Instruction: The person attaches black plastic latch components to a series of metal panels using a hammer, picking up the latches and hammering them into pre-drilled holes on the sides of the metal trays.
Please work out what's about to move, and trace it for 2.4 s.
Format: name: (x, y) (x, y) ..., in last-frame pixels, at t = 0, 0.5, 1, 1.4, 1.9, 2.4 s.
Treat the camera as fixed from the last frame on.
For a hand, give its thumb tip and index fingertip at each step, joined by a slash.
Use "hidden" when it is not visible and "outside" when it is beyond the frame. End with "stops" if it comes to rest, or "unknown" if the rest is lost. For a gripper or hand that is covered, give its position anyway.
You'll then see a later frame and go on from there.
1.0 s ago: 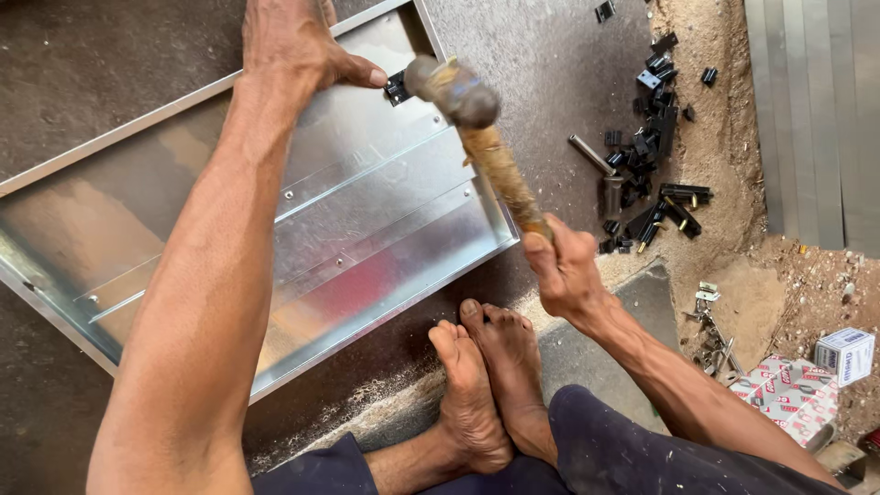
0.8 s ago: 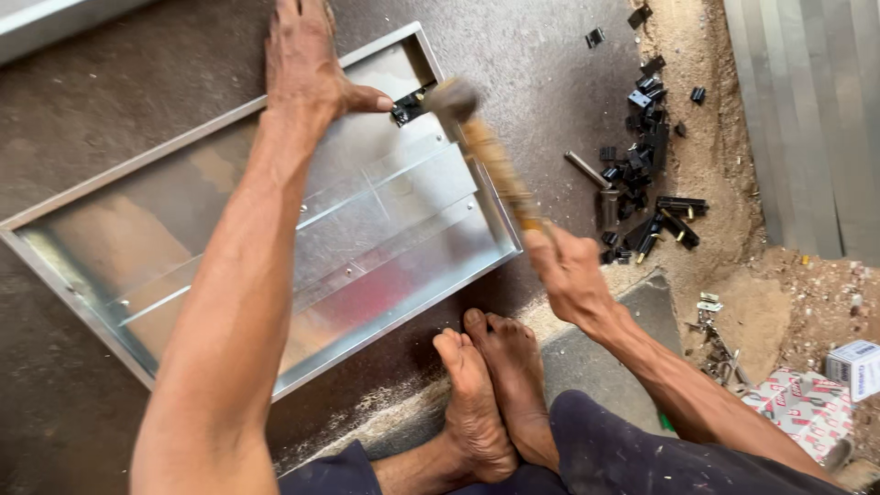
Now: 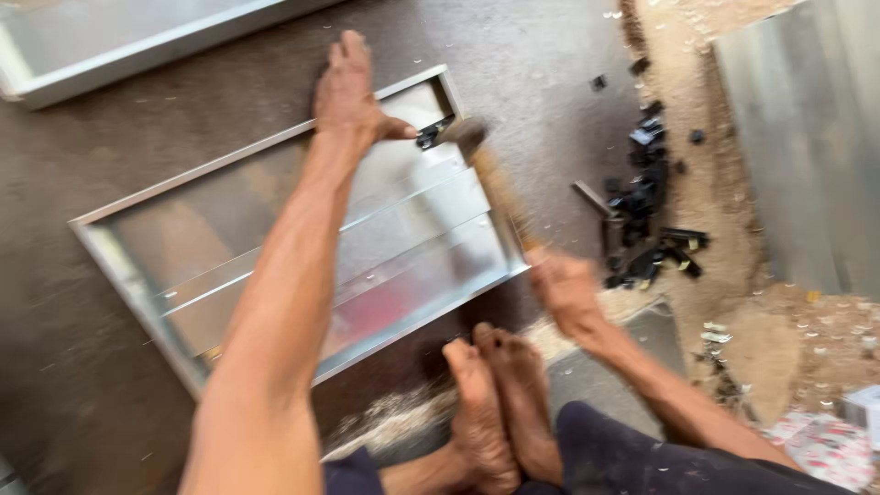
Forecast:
hammer with wooden handle: (498, 193) (554, 222) (484, 211) (575, 210) (602, 263) (602, 263)
shallow rectangular metal tray: (323, 241) (316, 231) (314, 237) (299, 231) (353, 246) (242, 278)
left hand: (416, 127)/(359, 48) (410, 132)/(371, 47) (415, 127)/(361, 66) (425, 120)/(393, 97) (487, 295)/(456, 270) (512, 419)/(505, 401)
right hand: (544, 246)/(540, 273) (576, 286)/(576, 305) (517, 255)/(528, 284) (594, 262)/(601, 278) (525, 279)/(531, 249) (432, 334)/(425, 306)

